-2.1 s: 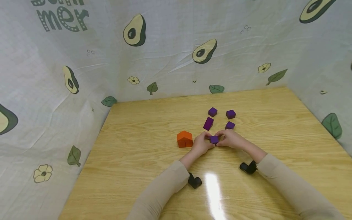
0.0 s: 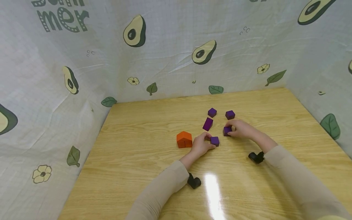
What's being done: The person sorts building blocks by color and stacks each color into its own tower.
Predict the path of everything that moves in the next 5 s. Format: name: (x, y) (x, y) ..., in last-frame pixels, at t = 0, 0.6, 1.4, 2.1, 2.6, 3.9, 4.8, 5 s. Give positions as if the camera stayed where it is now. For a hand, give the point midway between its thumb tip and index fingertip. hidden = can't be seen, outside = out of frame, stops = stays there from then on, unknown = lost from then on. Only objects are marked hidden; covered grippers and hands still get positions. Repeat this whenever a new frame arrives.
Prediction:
purple cube: (227, 131) (223, 139) stops
right hand: (230, 131) (225, 140) (224, 142) (224, 142) (225, 140) (236, 113) (233, 116) (233, 117)

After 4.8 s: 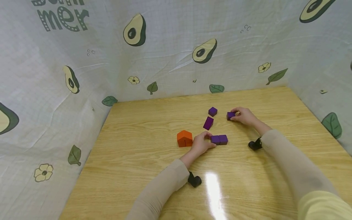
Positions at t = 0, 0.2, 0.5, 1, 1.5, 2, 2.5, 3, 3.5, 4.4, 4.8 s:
purple cube: (231, 116) (231, 116) (231, 117) (227, 121) (223, 130) (219, 135) (216, 136) stops
right hand: (234, 115) (234, 116) (233, 116) (229, 121) (225, 131) (221, 136) (218, 137) stops

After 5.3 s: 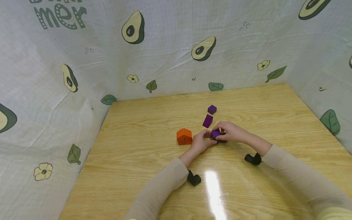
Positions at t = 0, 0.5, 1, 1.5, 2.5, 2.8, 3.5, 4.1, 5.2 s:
right hand: (217, 136) (220, 134) (226, 137) (223, 136) (222, 136) (227, 123) (220, 107) (215, 109) (220, 111)

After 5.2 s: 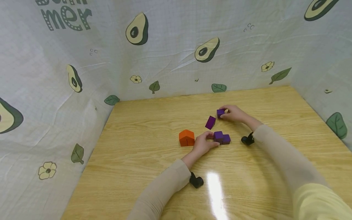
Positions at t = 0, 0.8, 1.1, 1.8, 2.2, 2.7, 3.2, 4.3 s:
purple cube: (221, 114) (230, 125) (230, 130) (228, 134) stops
right hand: (223, 113) (232, 126) (233, 132) (228, 136) (227, 136) (231, 141) stops

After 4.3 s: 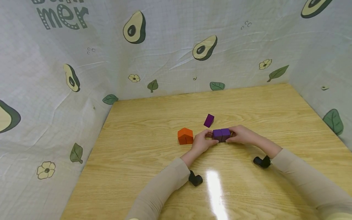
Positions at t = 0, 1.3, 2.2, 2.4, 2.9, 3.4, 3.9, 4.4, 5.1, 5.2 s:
purple triangular block: (209, 120) (209, 120) (209, 121) (209, 121) (212, 119) (222, 116) (229, 117) (232, 118) (226, 124) (225, 125)
right hand: (229, 140) (218, 118) (211, 119) (211, 120) (215, 119) (225, 116) (231, 115) (233, 118) (228, 126) (227, 127)

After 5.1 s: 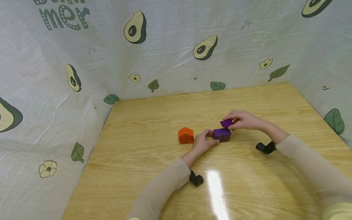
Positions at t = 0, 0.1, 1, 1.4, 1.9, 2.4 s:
purple triangular block: (227, 123) (226, 125) (221, 130) stops
right hand: (228, 125) (227, 127) (222, 131) stops

